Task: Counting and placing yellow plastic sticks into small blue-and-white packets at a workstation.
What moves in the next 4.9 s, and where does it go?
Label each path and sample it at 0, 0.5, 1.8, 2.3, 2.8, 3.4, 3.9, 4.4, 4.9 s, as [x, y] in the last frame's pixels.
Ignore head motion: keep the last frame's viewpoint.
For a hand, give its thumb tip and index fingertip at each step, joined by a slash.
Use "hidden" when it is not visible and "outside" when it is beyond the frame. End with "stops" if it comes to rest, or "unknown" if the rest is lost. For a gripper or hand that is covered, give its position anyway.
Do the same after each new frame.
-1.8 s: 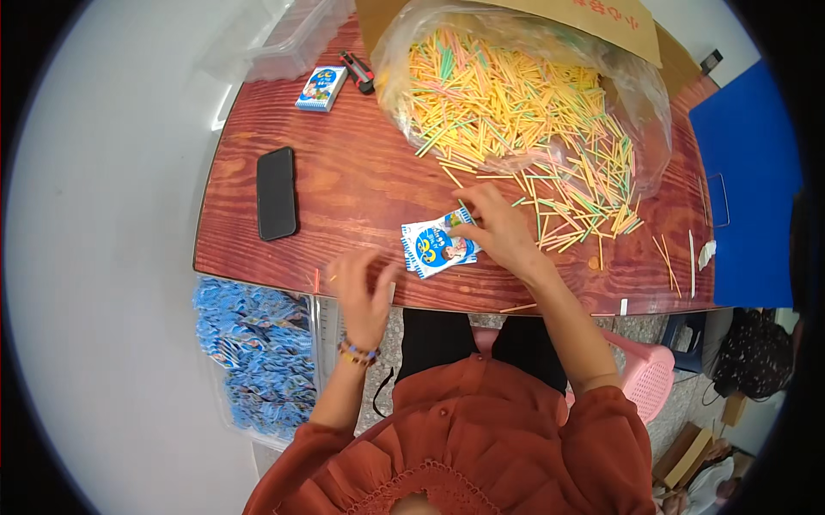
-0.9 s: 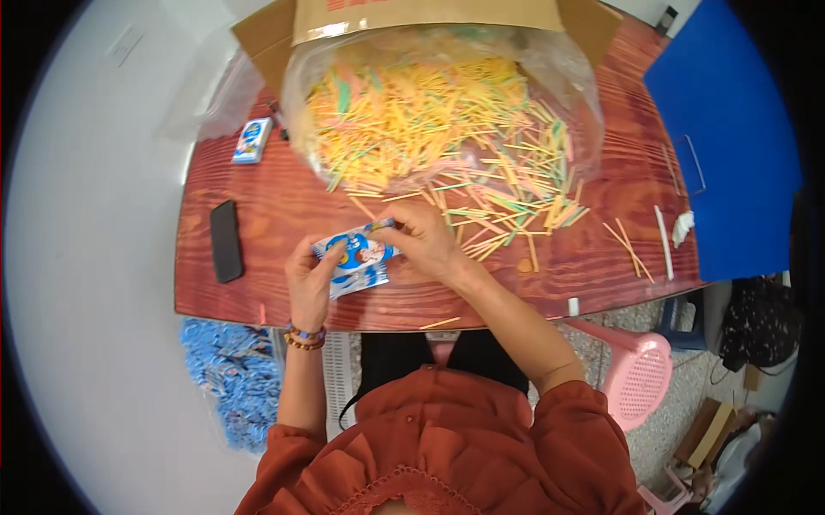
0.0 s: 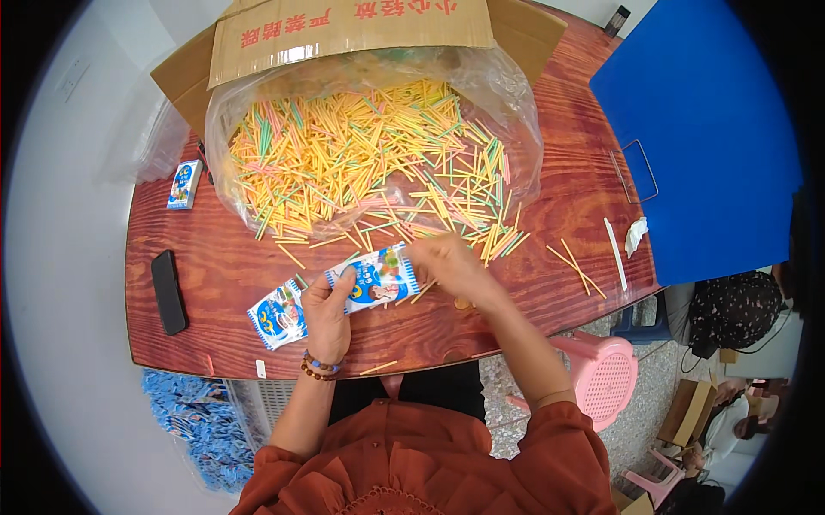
blue-and-white packet: [373, 278] [365, 268] [356, 270] [355, 270] [357, 273] [360, 269] [358, 273] [354, 264] [363, 260]
bunch of colored plastic sticks: hidden hidden hidden [486, 150] [484, 158] [467, 187] [404, 249] [462, 198] [429, 206]
left hand: [350, 273]/[357, 265] [337, 264]/[354, 261] [338, 268]/[346, 266] [331, 266]/[342, 264] [332, 271]/[344, 269] [335, 271]/[348, 269] [335, 269]/[349, 265] [328, 264]/[342, 259] [338, 260]/[351, 254]
right hand: [406, 252]/[405, 267] [480, 152]/[502, 148] [428, 207]/[424, 213] [482, 158]/[496, 147] [473, 156]/[467, 156] [454, 178]/[439, 176] [406, 239]/[398, 235] [458, 186]/[448, 184] [420, 201]/[411, 196]

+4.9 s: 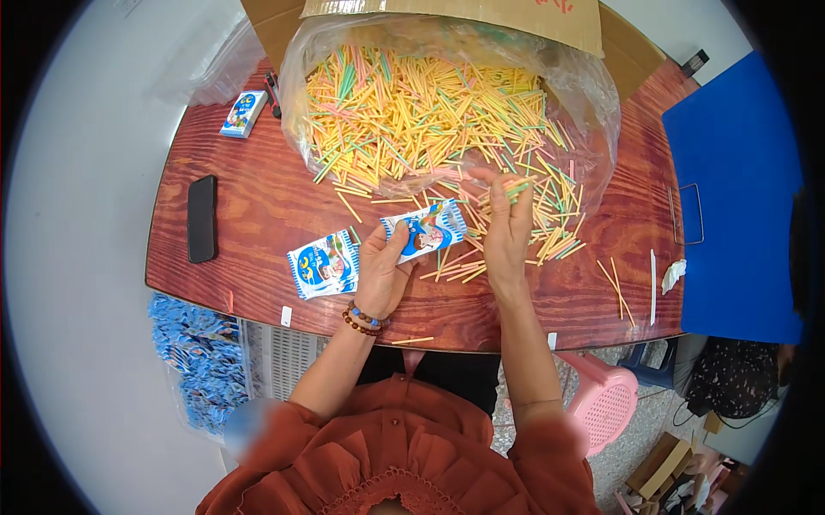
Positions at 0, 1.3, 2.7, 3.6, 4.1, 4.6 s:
blue-and-white packet: [424, 230] [423, 231] [310, 203] [300, 216] [321, 226] [345, 223]
bunch of colored plastic sticks: [505, 193] [481, 221] hidden hidden hidden hidden
left hand: [399, 224]/[413, 222] [402, 227]/[413, 214] [299, 208]/[307, 194] [284, 222]/[298, 207] [302, 225]/[322, 214] [324, 220]/[343, 206]
right hand: [499, 185]/[489, 179] [472, 217]/[459, 197] [414, 180]/[411, 175] [373, 242]/[384, 232] [384, 209]/[385, 208] [373, 195]/[379, 193]

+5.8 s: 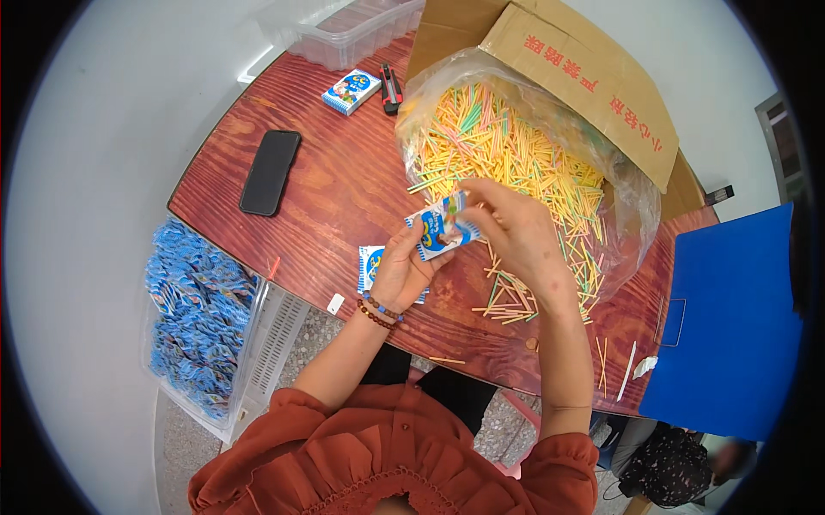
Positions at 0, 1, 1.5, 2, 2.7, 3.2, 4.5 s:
blue-and-white packet: [442, 225] [416, 186] stops
blue-and-white packet: [374, 268] [374, 268] [404, 246] [470, 250] [467, 247] [464, 242] [485, 244]
left hand: [419, 221]/[438, 214] [395, 209]/[394, 196] [386, 236]/[387, 222] [444, 242]/[443, 234] [441, 237]/[447, 243] [437, 236]/[442, 235] [460, 236]/[470, 243]
right hand: [473, 210]/[470, 193] [412, 259]/[420, 235] [431, 241]/[427, 235] [474, 252]/[470, 246] [532, 225]/[530, 212] [512, 204]/[512, 194] [575, 238]/[559, 229]

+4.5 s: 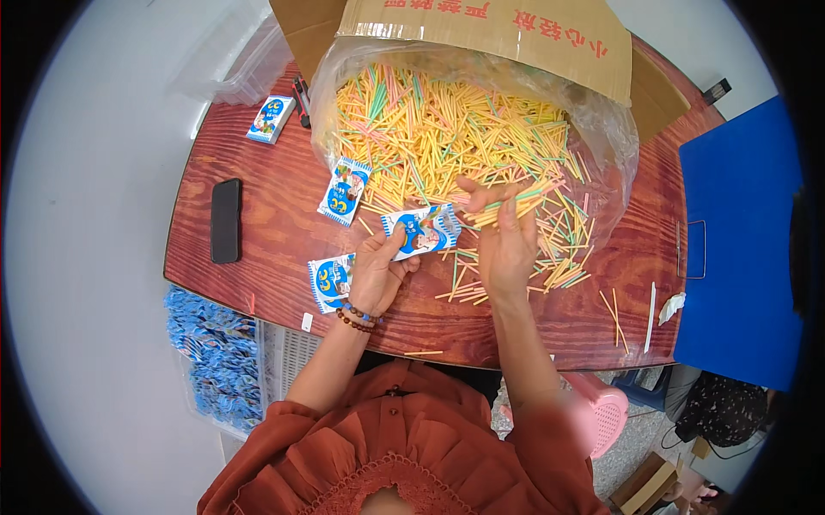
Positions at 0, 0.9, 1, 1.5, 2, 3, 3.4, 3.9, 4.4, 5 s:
blue-and-white packet: [421, 230] [438, 222] [439, 221] [439, 211] [428, 202] [346, 191] stops
blue-and-white packet: [334, 279] [334, 279] [334, 279] [334, 279] [334, 279] [334, 279] [321, 276] [323, 265] [379, 265] [417, 253]
bunch of colored plastic sticks: [513, 205] [478, 205] [478, 203] [484, 200] [473, 203] hidden hidden hidden hidden hidden
left hand: [399, 227]/[412, 231] [415, 221]/[429, 212] [417, 220]/[431, 210] [416, 214]/[429, 201] [404, 207]/[418, 192] [304, 203]/[308, 195] [340, 264]/[327, 259] [333, 253]/[326, 250] [373, 247]/[372, 245] [397, 233]/[402, 235]
right hand: [514, 198]/[492, 193] [496, 196]/[469, 164] [497, 194]/[473, 160] [502, 185]/[478, 150] [504, 183]/[487, 156] [360, 177]/[360, 187] [394, 215]/[397, 211] [365, 244]/[369, 238] [404, 247]/[403, 245] [436, 233]/[434, 241]

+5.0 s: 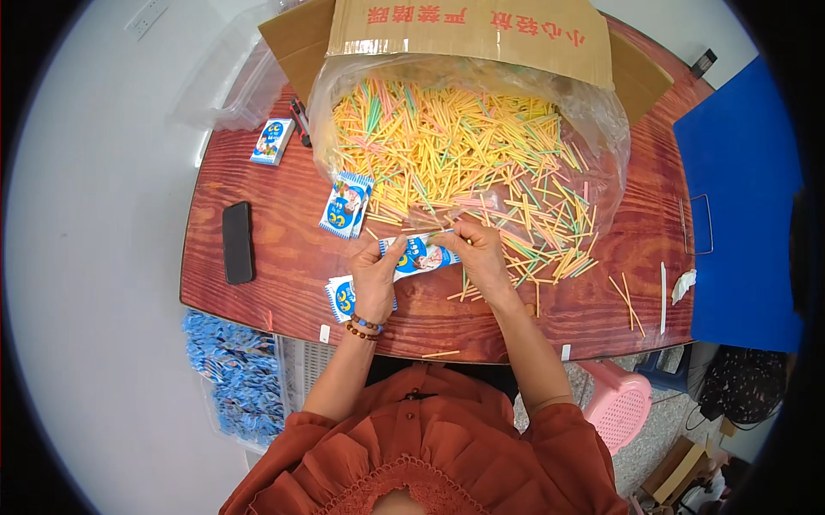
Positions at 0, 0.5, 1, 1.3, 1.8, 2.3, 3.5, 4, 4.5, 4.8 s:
blue-and-white packet: [419, 254] [414, 252] [409, 248] [420, 242] [424, 238] [419, 239] [372, 197] [345, 207] stops
blue-and-white packet: [343, 297] [343, 297] [343, 297] [343, 297] [343, 297] [343, 297] [343, 297] [343, 297] [322, 296] [323, 290]
bunch of yellow plastic sticks: hidden hidden [534, 117] [543, 129] [506, 195] [469, 214] hidden hidden hidden hidden
left hand: [401, 240]/[406, 241] [392, 243]/[399, 244] [384, 239]/[395, 239] [396, 234]/[406, 236] [396, 230]/[411, 232] [395, 230]/[411, 225] [341, 198]/[354, 183] [355, 270]/[344, 261] [358, 274]/[347, 271] [352, 271]/[341, 272]
right hand: [438, 236]/[437, 243] [512, 140]/[516, 123] [528, 131]/[529, 129] [536, 126]/[531, 122] [501, 193]/[494, 179] [460, 214]/[446, 193] [386, 201]/[383, 184] [359, 186]/[360, 174] [374, 269]/[381, 259] [372, 261]/[374, 257]

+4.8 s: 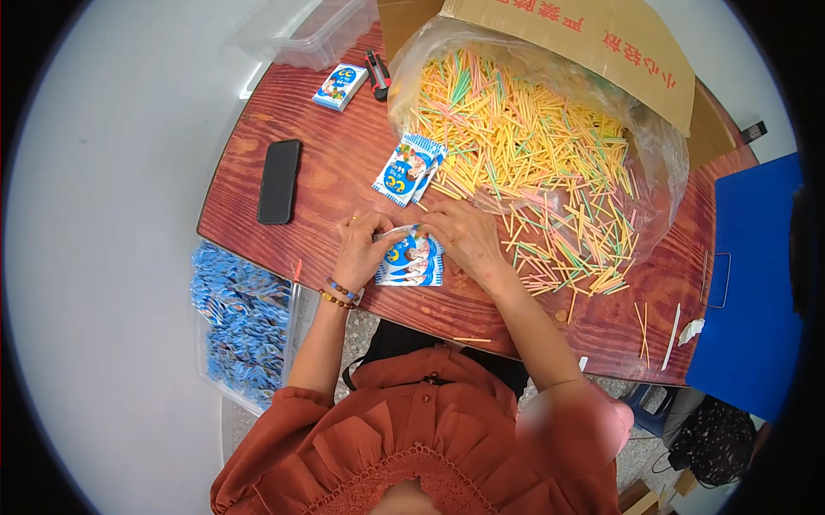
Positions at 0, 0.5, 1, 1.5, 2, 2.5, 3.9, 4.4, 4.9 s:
blue-and-white packet: [405, 247] [430, 224] [497, 221] [487, 221] [486, 222] [483, 223] [523, 224] [513, 225] [515, 215]
bunch of colored plastic sticks: hidden hidden hidden hidden hidden hidden [605, 206] [577, 224] [549, 208]
left hand: [402, 236]/[391, 234] [423, 213]/[419, 207] [464, 203]/[470, 202] [453, 206]/[459, 213] [453, 209]/[460, 213] [451, 210]/[460, 212] [483, 207]/[495, 217] [477, 209]/[492, 210] [482, 199]/[496, 193]
right hand: [428, 231]/[429, 227] [452, 216]/[447, 213] [507, 208]/[499, 214] [608, 162]/[621, 159] [607, 166]/[615, 148] [612, 163]/[614, 154] [606, 197]/[603, 186] [572, 216]/[569, 208] [567, 199]/[551, 178]

